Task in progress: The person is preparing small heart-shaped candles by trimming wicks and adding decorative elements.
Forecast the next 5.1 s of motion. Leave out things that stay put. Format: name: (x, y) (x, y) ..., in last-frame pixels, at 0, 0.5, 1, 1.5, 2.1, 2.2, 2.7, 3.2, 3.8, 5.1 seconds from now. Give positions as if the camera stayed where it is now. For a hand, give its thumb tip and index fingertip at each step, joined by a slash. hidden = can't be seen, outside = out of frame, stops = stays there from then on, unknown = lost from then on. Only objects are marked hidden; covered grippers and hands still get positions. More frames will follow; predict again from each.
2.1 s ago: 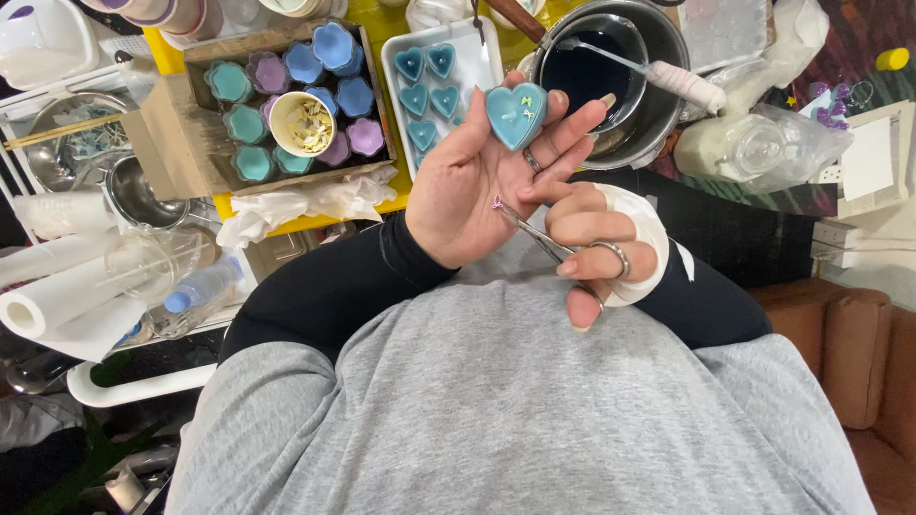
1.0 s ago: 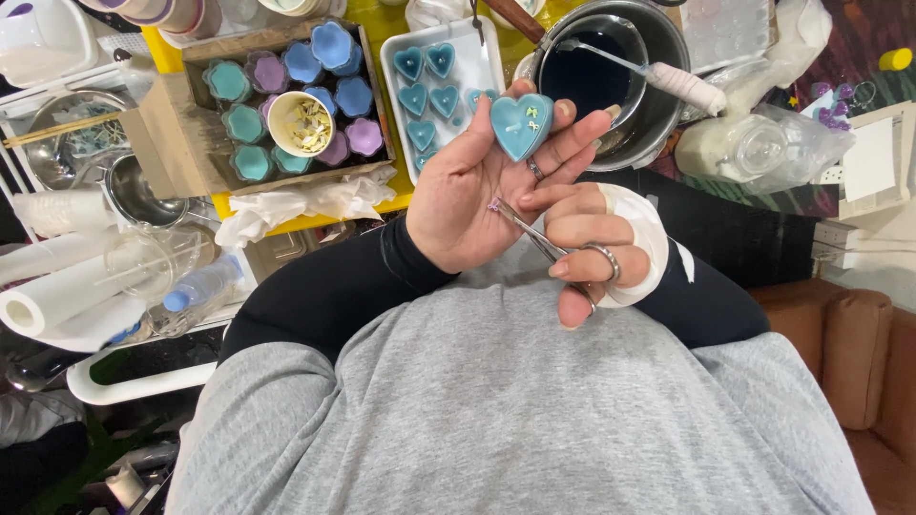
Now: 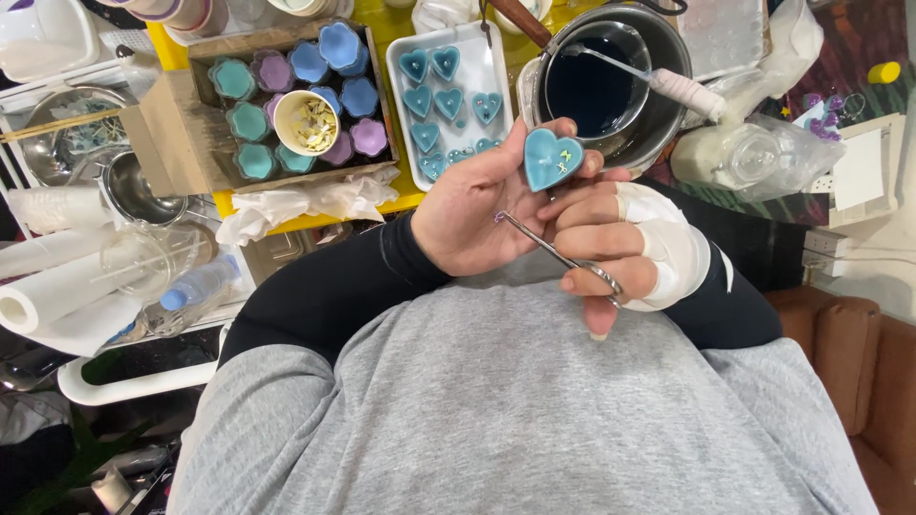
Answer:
blue heart candle with bows: (551, 157) (546, 156) (543, 153) (533, 147) (524, 144) (523, 146) (537, 150) (557, 149) (539, 126) (512, 118)
small metal scissors: (564, 257) (561, 247) (567, 251) (561, 252) (559, 252) (554, 251) (559, 253) (574, 256) (607, 226) (606, 229)
tiny pink bow decoration: (499, 217) (498, 212) (502, 218) (496, 216) (488, 216) (488, 216) (495, 215) (511, 214) (521, 238) (518, 199)
left hand: (511, 116)/(570, 141) (507, 115)/(565, 139) (504, 113)/(557, 134) (497, 113)/(545, 137) (484, 110)/(535, 128) (485, 111)/(539, 129) (499, 109)/(548, 137) (520, 112)/(573, 129) (496, 92)/(540, 119) (468, 89)/(520, 100)
right hand: (583, 341)/(569, 277) (582, 330)/(563, 263) (584, 332)/(570, 260) (594, 329)/(563, 267) (592, 332)/(560, 268) (583, 330)/(557, 263) (577, 339)/(557, 269) (606, 333)/(574, 272) (682, 251)/(627, 246) (665, 281)/(629, 236)

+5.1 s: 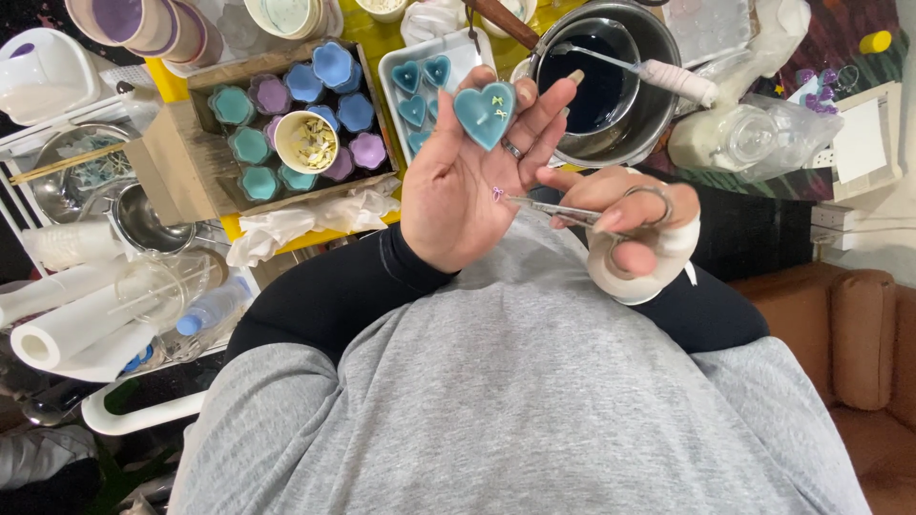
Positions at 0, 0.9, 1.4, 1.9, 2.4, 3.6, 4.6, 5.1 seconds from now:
blue heart candle with bows: (484, 114) (494, 117) (500, 118) (534, 162) (533, 164) (529, 155) stops
small metal scissors: (587, 216) (575, 213) (587, 206) (638, 215) (624, 229) (619, 238) (610, 238) (610, 238)
tiny pink bow decoration: (498, 195) (500, 194) (507, 197) (546, 162) (545, 168) (544, 180) (539, 175) (538, 174)
left hand: (439, 90)/(489, 96) (445, 94)/(500, 99) (449, 92)/(504, 101) (494, 135)/(530, 139) (494, 143)/(527, 146) (488, 139)/(522, 136) stops
right hand: (650, 263)/(611, 221) (606, 264)/(579, 231) (630, 242)/(591, 220) (690, 290)/(643, 229) (662, 316)/(637, 250) (670, 318)/(636, 254) (651, 326)/(617, 258) (651, 320)/(621, 256)

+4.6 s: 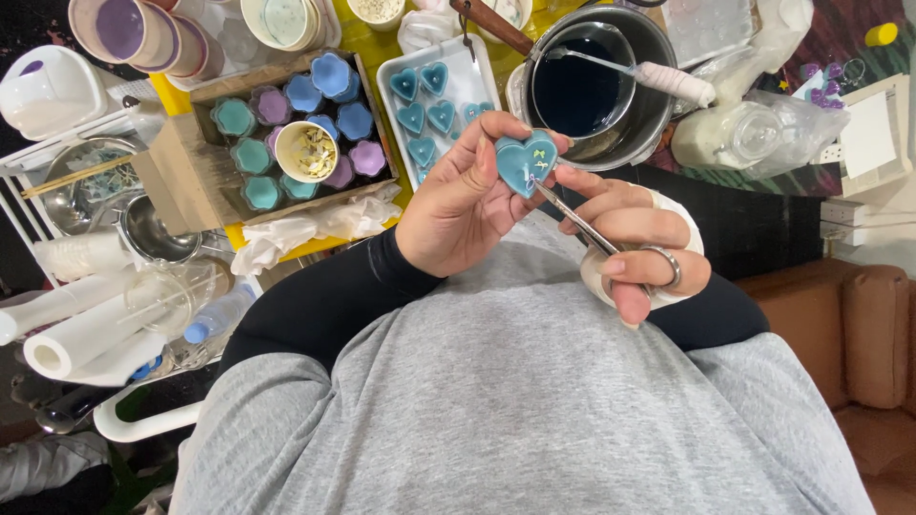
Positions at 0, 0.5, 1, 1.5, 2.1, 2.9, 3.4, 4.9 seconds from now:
small metal scissors: (601, 240) (600, 241) (600, 241) (600, 240) (659, 261) (617, 208) (612, 210) (664, 212)
right hand: (643, 327)/(609, 260) (643, 321)/(612, 258) (643, 319)/(611, 256) (645, 324)/(615, 259) (686, 346)/(686, 269) (662, 290)/(672, 195) (646, 290)/(658, 205) (712, 300)/(728, 219)

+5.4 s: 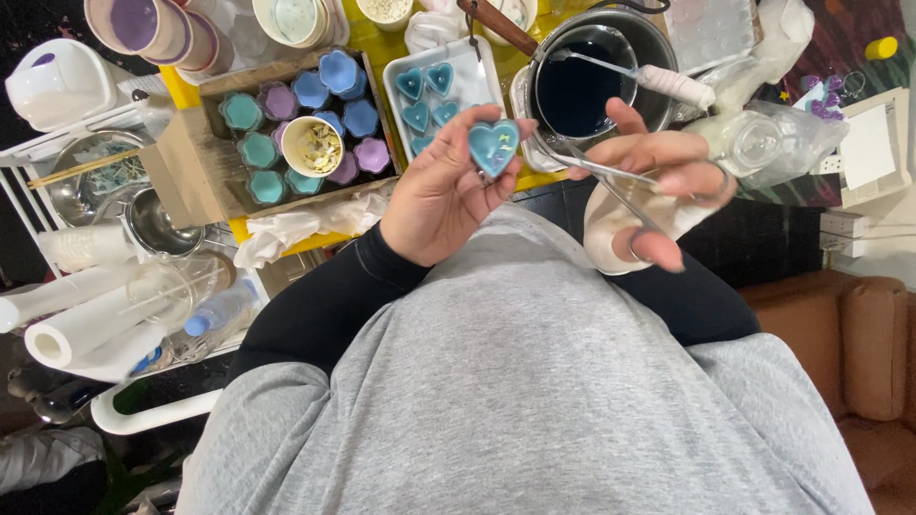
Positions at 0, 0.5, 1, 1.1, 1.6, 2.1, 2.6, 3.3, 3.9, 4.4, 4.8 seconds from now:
blue heart candle with bows: hidden (444, 154) (380, 172) (364, 173) (338, 186) (375, 184) (493, 146) (575, 144) (566, 14) (557, 12) (556, 5)
small metal scissors: (618, 186) (551, 165) (442, 215) (427, 220) hidden hidden hidden (296, 195) stops
tiny pink bow decoration: (495, 163) (448, 166) (387, 183) (374, 182) (363, 190) (399, 185) hidden hidden hidden hidden hidden
left hand: (463, 132)/(497, 110) (411, 139)/(439, 122) (343, 161)/(374, 141) (329, 160)/(360, 139) (314, 169)/(350, 150) (356, 169)/(383, 147) (432, 147)/(452, 134) (491, 158)/(504, 147) (457, 151)/(481, 153) (460, 149)/(482, 152) (458, 144)/(481, 145)
right hand: (675, 274)/(677, 183) (553, 200)/(557, 181) (449, 232)/(440, 217) (433, 247)/(431, 225) (413, 209)/(420, 207) (407, 207)/(402, 210) (490, 192)/(496, 186) (510, 191)/(529, 140) (551, 57)/(567, 2) (549, 54)/(554, 13) (527, 99)/(537, 53)

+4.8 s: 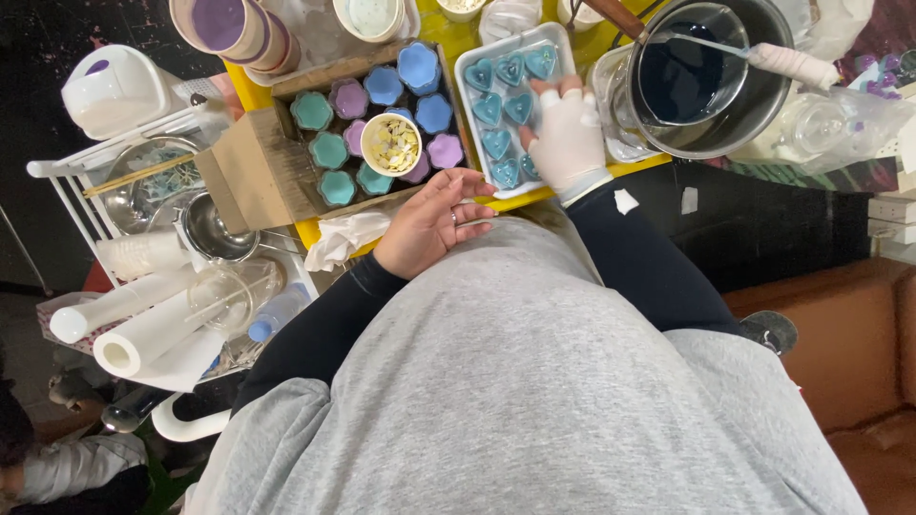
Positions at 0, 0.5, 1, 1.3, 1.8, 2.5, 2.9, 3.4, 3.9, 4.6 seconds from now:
plain blue heart candle: (518, 107) (518, 103) (508, 170) (498, 193) (493, 183) (494, 151) (482, 165) (484, 168) (494, 168) (486, 209)
left hand: (454, 179)/(477, 178) (449, 184)/(473, 183) (455, 191)/(475, 168) (475, 193)/(505, 166) (461, 165)/(506, 161) (468, 156)/(493, 140) (451, 158)/(496, 147) (457, 166)/(494, 148) (467, 174)/(495, 146) (445, 163)/(507, 151)
right hand: (527, 126)/(535, 83) (518, 129)/(529, 86) (509, 192)/(522, 149) (502, 213)/(513, 176) (511, 267)/(529, 155) (500, 253)/(503, 138) (514, 266)/(495, 219) (495, 242)/(484, 182) (541, 209)/(543, 138) (481, 239)/(487, 185)

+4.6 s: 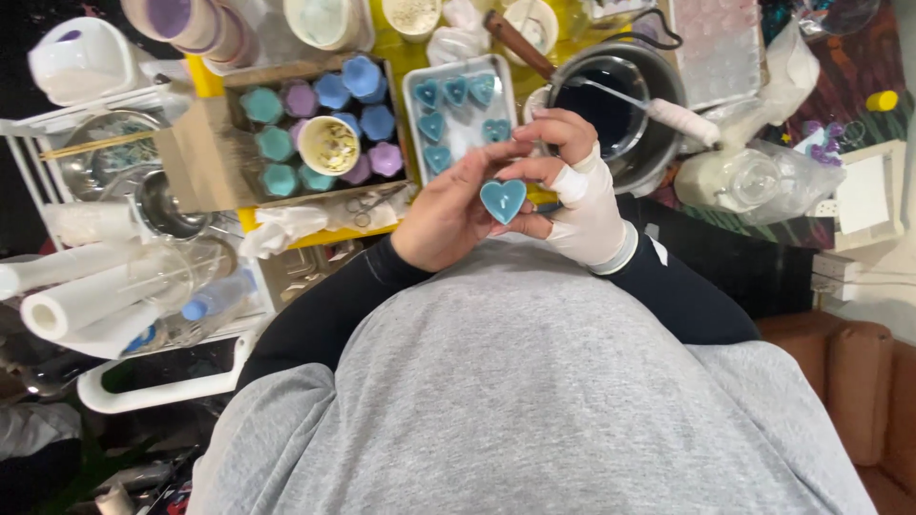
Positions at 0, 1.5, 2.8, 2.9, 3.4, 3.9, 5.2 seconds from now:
plain blue heart candle: (502, 199) (351, 223) (449, 171) (442, 162) (453, 158) (451, 162) (461, 161)
paper cup of gold decorations: (329, 146) (471, 206) (549, 177) (543, 167) (555, 171) stops
left hand: (469, 148)/(528, 145) (321, 178)/(373, 208) (440, 110)/(467, 187) (430, 105)/(457, 187) (440, 100)/(469, 180) (441, 105)/(463, 192) (453, 104)/(476, 188)
right hand: (493, 229)/(508, 174) (467, 233)/(493, 193) (533, 279)/(557, 159) (541, 280)/(554, 147) (526, 251)/(559, 136) (532, 250)/(546, 168) (564, 173)/(577, 156)

